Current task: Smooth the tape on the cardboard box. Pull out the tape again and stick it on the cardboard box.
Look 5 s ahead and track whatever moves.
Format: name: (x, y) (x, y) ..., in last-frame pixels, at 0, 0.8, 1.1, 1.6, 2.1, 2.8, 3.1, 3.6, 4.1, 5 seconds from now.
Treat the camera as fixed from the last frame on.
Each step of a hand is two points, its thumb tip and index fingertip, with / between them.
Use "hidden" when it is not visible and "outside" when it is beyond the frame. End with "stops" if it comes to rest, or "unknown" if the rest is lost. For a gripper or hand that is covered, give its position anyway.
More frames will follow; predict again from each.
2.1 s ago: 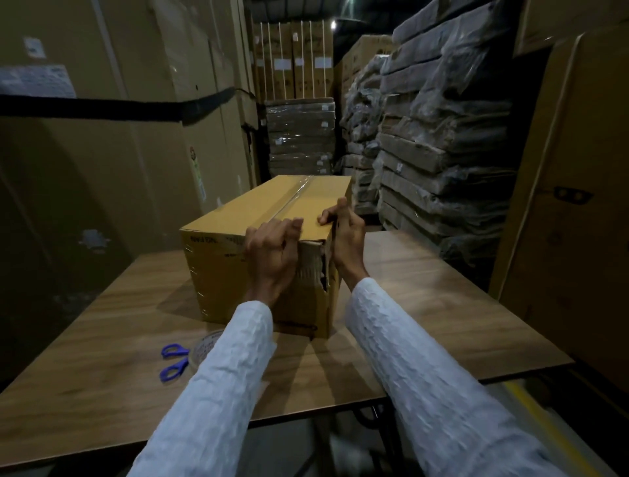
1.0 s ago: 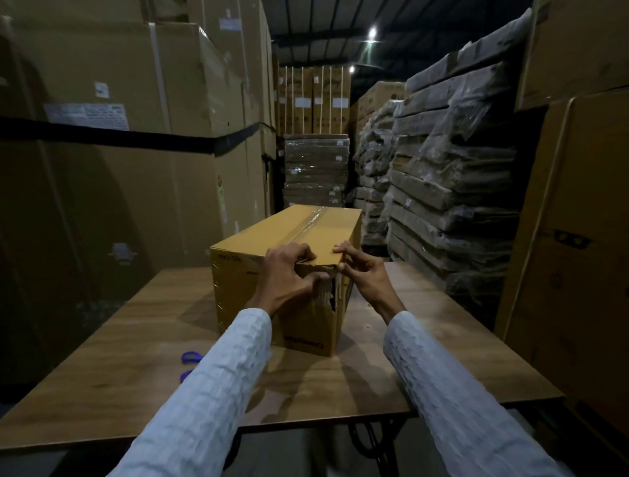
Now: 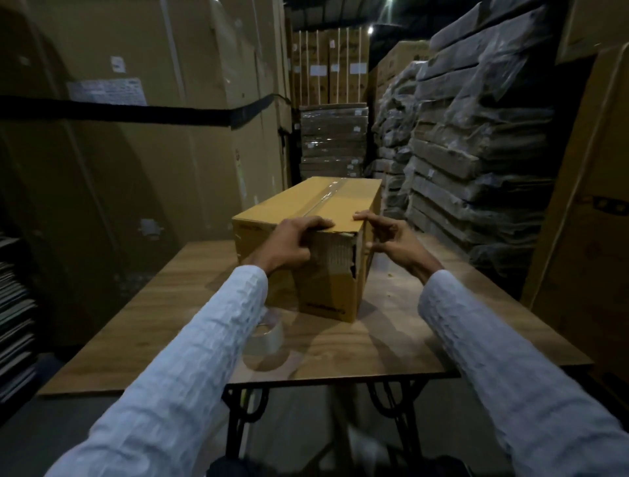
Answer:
roll of clear tape: (262, 334) (272, 315) (286, 314) (296, 314) (302, 316) (298, 317) (298, 323) (302, 327) (302, 323) (303, 335)
left hand: (310, 251)/(329, 224) (268, 296)/(275, 288) (278, 296)/(284, 283) (286, 299)/(288, 282) (293, 302)/(295, 286) (284, 302)/(291, 289) (291, 305)/(292, 293) (298, 308)/(300, 298) (296, 305)/(296, 293) (296, 309)/(304, 304)
right hand: (366, 252)/(356, 219) (295, 293)/(289, 305) (298, 294)/(291, 297) (311, 295)/(298, 299) (319, 306)/(309, 303) (293, 312)/(294, 304) (297, 317)/(299, 303) (305, 322)/(306, 313) (306, 326)/(300, 308) (314, 320)/(306, 310)

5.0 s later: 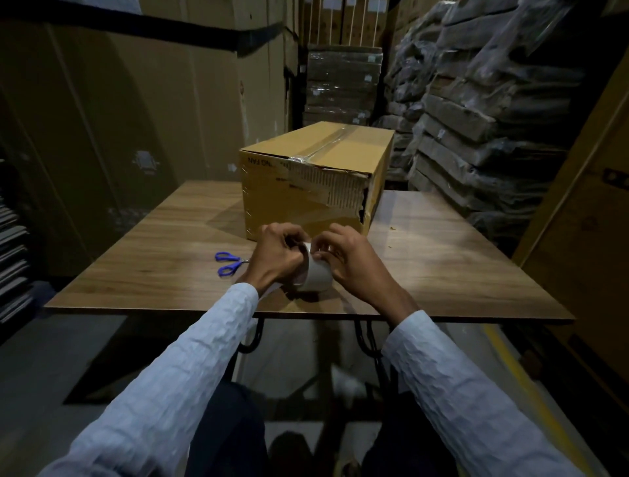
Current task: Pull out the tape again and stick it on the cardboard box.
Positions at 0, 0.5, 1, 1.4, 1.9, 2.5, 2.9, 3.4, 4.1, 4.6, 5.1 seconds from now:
roll of clear tape: (313, 268) (307, 267) (314, 269) (314, 266) (318, 267) (318, 267) (317, 266) (316, 249) (317, 236) (312, 252) (318, 254)
left hand: (301, 249)/(310, 245) (301, 248)/(310, 247) (306, 252)/(313, 247) (314, 253)/(314, 246) (320, 258)/(317, 250) (321, 261)/(316, 252) (319, 262)/(313, 254) (296, 240)/(294, 242) (320, 232)/(324, 234) (315, 235)/(321, 239) (319, 235)/(327, 245)
right hand: (320, 259)/(313, 249) (294, 277)/(310, 248) (321, 252)/(316, 233) (323, 251)/(319, 247) (327, 248)/(326, 243) (332, 241)/(324, 238) (324, 232)/(318, 230) (326, 208)/(317, 205) (319, 192)/(316, 190) (324, 191)/(320, 187) (329, 182)/(320, 177)

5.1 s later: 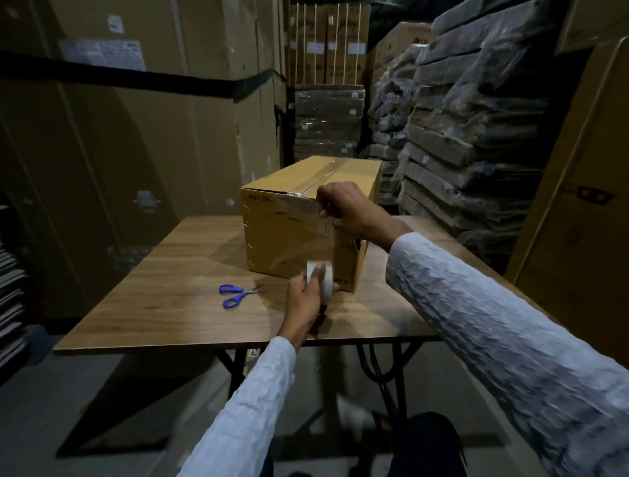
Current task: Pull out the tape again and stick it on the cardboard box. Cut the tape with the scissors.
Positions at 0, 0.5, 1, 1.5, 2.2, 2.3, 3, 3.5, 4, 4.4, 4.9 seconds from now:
blue-handled scissors: (240, 294) (240, 294) (240, 294) (240, 294) (234, 295) (233, 293) (247, 300) (283, 267) (293, 264) (288, 263) (294, 267)
left hand: (319, 263)/(327, 272) (319, 267)/(326, 272) (320, 265)/(328, 273) (307, 265)/(304, 273) (227, 296)/(222, 292) (226, 293)/(223, 291) (237, 308)/(234, 301) (275, 276)/(275, 263) (283, 269)/(278, 259) (277, 275)/(273, 260) (285, 272)/(278, 261)
right hand: (326, 214)/(317, 209) (327, 207)/(319, 201) (325, 205)/(317, 199) (320, 200)/(311, 198) stops

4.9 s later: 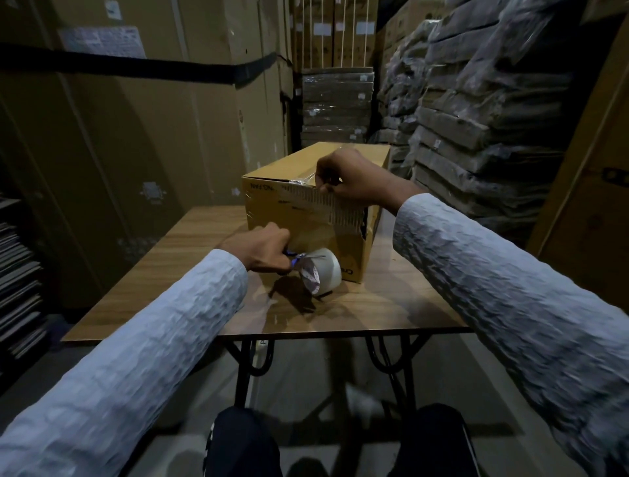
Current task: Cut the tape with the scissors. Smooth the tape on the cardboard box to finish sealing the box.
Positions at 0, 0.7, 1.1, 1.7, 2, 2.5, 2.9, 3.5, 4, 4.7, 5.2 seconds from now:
roll of clear tape: (320, 271) (320, 271) (320, 271) (320, 271) (312, 272) (302, 286) (296, 288) stops
blue-handled scissors: (298, 258) (290, 256) (280, 241) (256, 287) (247, 287) (247, 287) (247, 287) (247, 287) (247, 287) (247, 287) hidden
strip of clear tape: hidden (326, 216) (342, 212) (363, 194) (371, 195) (381, 223) (369, 228) (360, 226) (369, 220) stops
left hand: (288, 263)/(281, 251) (278, 260)/(272, 249) (271, 253)/(267, 260) (244, 285)/(245, 283) (323, 271)/(316, 272) (310, 300)/(301, 293) (333, 219)/(337, 223) (329, 227)/(331, 221) (343, 221)/(342, 215) (339, 215)/(329, 210) (355, 223)/(338, 172)
right hand: (325, 186)/(319, 185) (332, 186)/(326, 183) (337, 179)/(332, 176) (358, 163)/(355, 164) (371, 165)/(366, 166) (385, 207)/(382, 206) (386, 229)/(384, 228) (391, 229)/(389, 227) (397, 221)/(396, 217) (388, 220)/(388, 217) (389, 219)/(388, 217)

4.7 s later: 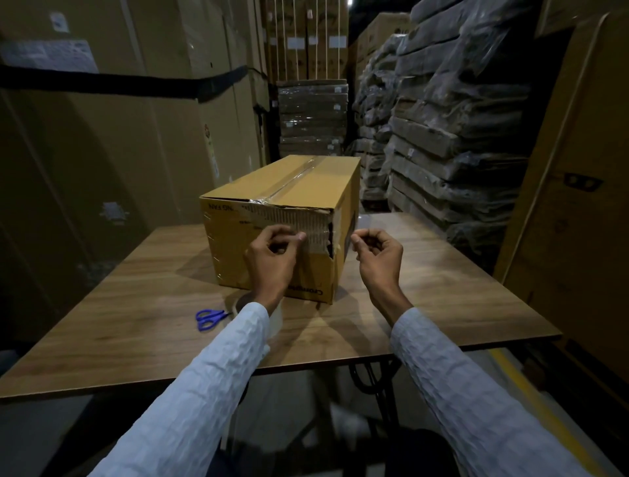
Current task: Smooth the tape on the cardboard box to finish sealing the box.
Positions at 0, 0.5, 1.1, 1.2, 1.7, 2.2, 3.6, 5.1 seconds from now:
left hand: (303, 236)/(292, 230) (320, 244)/(300, 190) (323, 246)/(308, 205) (323, 246)/(307, 205) (323, 246)/(307, 206) (326, 239)/(308, 208) (332, 229)/(309, 208) (272, 212)/(277, 180)
right hand: (356, 237)/(356, 234) (357, 237)/(356, 235) (351, 235)/(351, 230) (345, 235)/(345, 229) (349, 226)/(352, 218) (346, 186)/(331, 188) (341, 227)/(334, 194) (331, 237)/(345, 198)

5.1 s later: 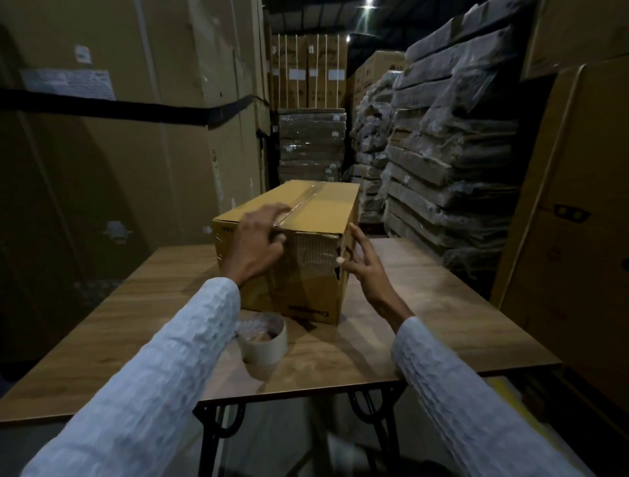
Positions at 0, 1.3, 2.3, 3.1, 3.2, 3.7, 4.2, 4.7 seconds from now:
left hand: (281, 237)/(287, 207) (254, 225)/(235, 220) (341, 249)/(331, 224) (323, 246)/(322, 228) (316, 243)/(315, 229) (319, 247)/(315, 231) (316, 248)/(315, 230) (302, 258)/(312, 220)
right hand: (337, 262)/(350, 225) (333, 249)/(350, 236) (370, 234)/(341, 238) (356, 256)/(352, 242) (346, 261)/(354, 239) (345, 248)/(353, 234) (341, 252)/(349, 236) (325, 285)/(330, 246)

